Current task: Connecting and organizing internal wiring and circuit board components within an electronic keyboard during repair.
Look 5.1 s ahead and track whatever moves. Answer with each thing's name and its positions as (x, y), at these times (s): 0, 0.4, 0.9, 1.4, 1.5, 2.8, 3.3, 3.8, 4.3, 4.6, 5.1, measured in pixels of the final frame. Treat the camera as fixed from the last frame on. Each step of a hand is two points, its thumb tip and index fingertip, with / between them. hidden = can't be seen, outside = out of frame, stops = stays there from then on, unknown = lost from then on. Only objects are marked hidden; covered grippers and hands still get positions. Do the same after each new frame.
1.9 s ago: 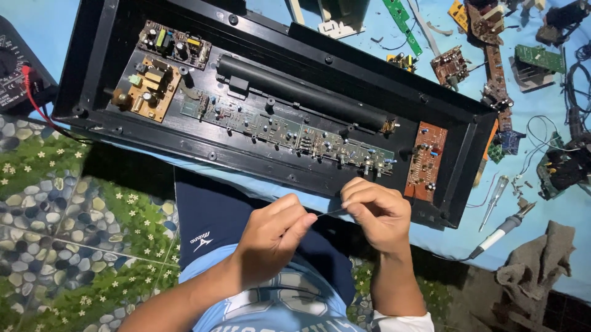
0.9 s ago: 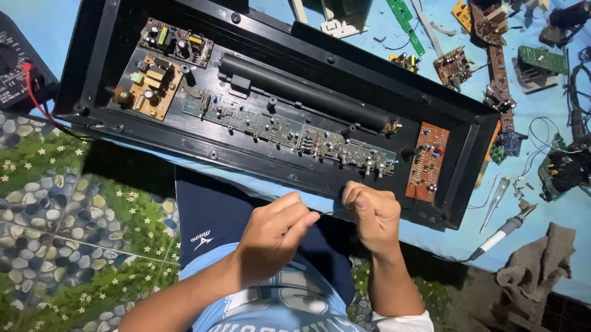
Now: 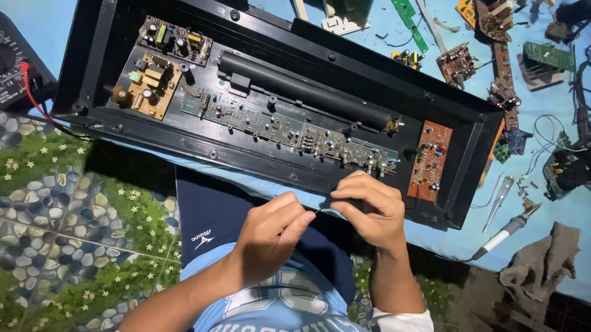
thin black wire: (323, 209) (327, 209) (329, 205) (339, 198) (340, 192) (340, 135) stops
left hand: (309, 216)/(303, 229) (310, 216)/(302, 230) (314, 217)/(309, 227) (324, 222)/(307, 234) (321, 219)/(301, 231) (326, 134)/(296, 142) (324, 128)/(298, 133) (323, 126)/(298, 133) (324, 130)/(298, 136) (322, 131)/(295, 138) (318, 132)/(290, 141)
right hand: (332, 206)/(335, 197) (342, 201)/(343, 207) (339, 205)/(349, 192) (369, 177)/(370, 172) (378, 164)/(381, 157) (364, 146)/(366, 137) stops

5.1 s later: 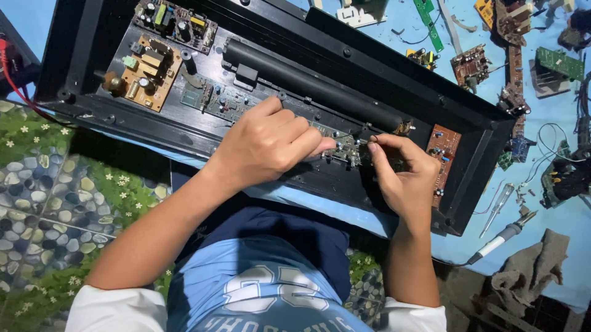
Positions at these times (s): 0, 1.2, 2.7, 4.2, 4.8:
thin black wire: (351, 135) (362, 137) (363, 212) (367, 193) (369, 186)
left hand: (332, 134)/(301, 142) (328, 148)/(327, 123) (285, 178)/(292, 167) (350, 215)/(335, 225) (348, 203)/(341, 211)
right hand: (375, 146)/(378, 137) (386, 153)/(393, 144) (409, 234)/(422, 238) (368, 156)/(377, 153) (372, 152)/(374, 153)

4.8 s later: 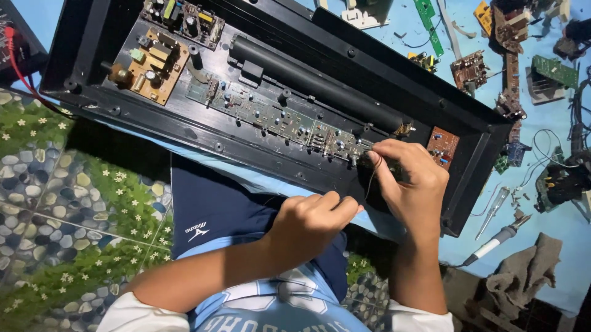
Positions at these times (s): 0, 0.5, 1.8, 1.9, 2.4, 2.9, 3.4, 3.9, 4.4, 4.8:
thin black wire: (370, 183) (330, 165) (352, 116) stops
left hand: (349, 199)/(343, 206) (294, 172)/(279, 179) (319, 110)/(296, 109) (319, 112)/(297, 110) (317, 112)/(296, 110) (316, 110)/(296, 108) (315, 110)/(296, 109) (315, 108)/(294, 108) (315, 109)/(295, 110) (317, 119)/(298, 118)
right hand: (373, 150)/(376, 151) (377, 147)/(380, 149) (377, 148)/(381, 154) (375, 149)/(378, 153) (369, 149)/(371, 152) (365, 147)/(369, 151) (361, 147)/(363, 149) stops

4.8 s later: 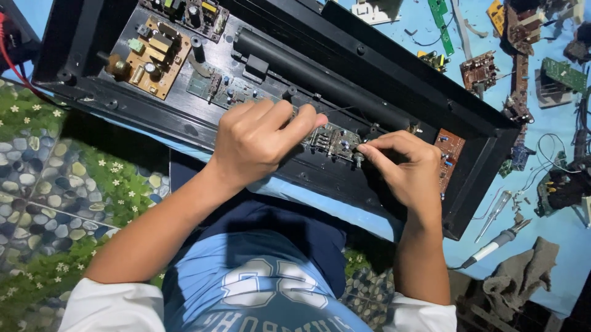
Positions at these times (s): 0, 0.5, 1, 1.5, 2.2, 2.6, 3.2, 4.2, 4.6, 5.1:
thin black wire: (358, 113) (350, 132) (334, 142) (314, 154) (286, 151) (287, 153) (309, 161) (317, 124) (319, 134) (318, 122)
left hand: (324, 117)/(304, 115) (319, 136)/(305, 130) (308, 142)/(302, 137) (283, 137)/(266, 140) (215, 117)/(203, 119) (214, 122)/(211, 112) (237, 126)/(261, 114) (235, 151)/(256, 129) (237, 150)/(260, 137) (198, 117)/(211, 106)
right hand: (363, 148)/(368, 148) (386, 146)/(393, 129) (320, 154)/(321, 145) (339, 146)/(339, 141) (350, 140)/(350, 135) (351, 137)/(353, 135) (350, 134)/(351, 133) (278, 176)/(283, 146) (278, 155)/(276, 153) (298, 129)/(300, 126)

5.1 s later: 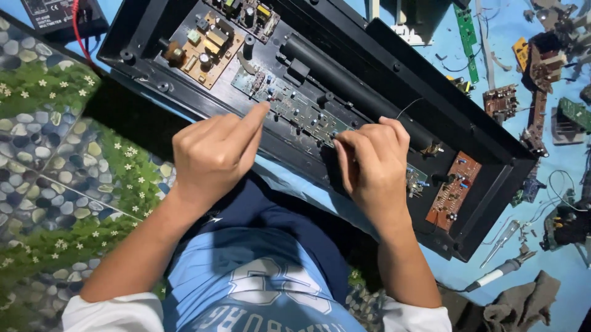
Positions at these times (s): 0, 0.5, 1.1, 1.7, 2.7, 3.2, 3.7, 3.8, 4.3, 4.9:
thin black wire: (360, 132) (340, 108) (338, 107) (339, 106) (336, 104) (336, 101) (335, 99) (335, 99) (331, 100) (322, 100)
left hand: (251, 113)/(265, 105) (254, 110)/(249, 92) (249, 114)/(245, 85) (243, 118)/(243, 90) stops
right hand: (338, 136)/(340, 134) (307, 108)/(309, 106) (299, 105)/(303, 105) (297, 105)/(302, 107) (293, 101)/(303, 105) (290, 98)/(298, 102) (288, 96)/(298, 99) (288, 96)/(299, 99) (287, 97)/(294, 101) (275, 106)/(280, 104)

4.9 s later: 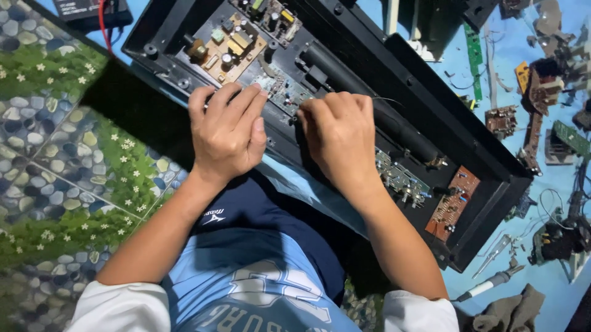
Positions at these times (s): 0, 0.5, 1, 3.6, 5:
thin black wire: (332, 104) (338, 103) (356, 88) stops
left hand: (263, 117)/(267, 89) (259, 122)/(267, 99) (242, 185)/(253, 173) (326, 240)/(324, 245) (327, 237)/(325, 242)
right hand: (298, 108)/(303, 106) (346, 119)/(368, 95) (495, 214)/(514, 203) outside (512, 189)/(525, 190)

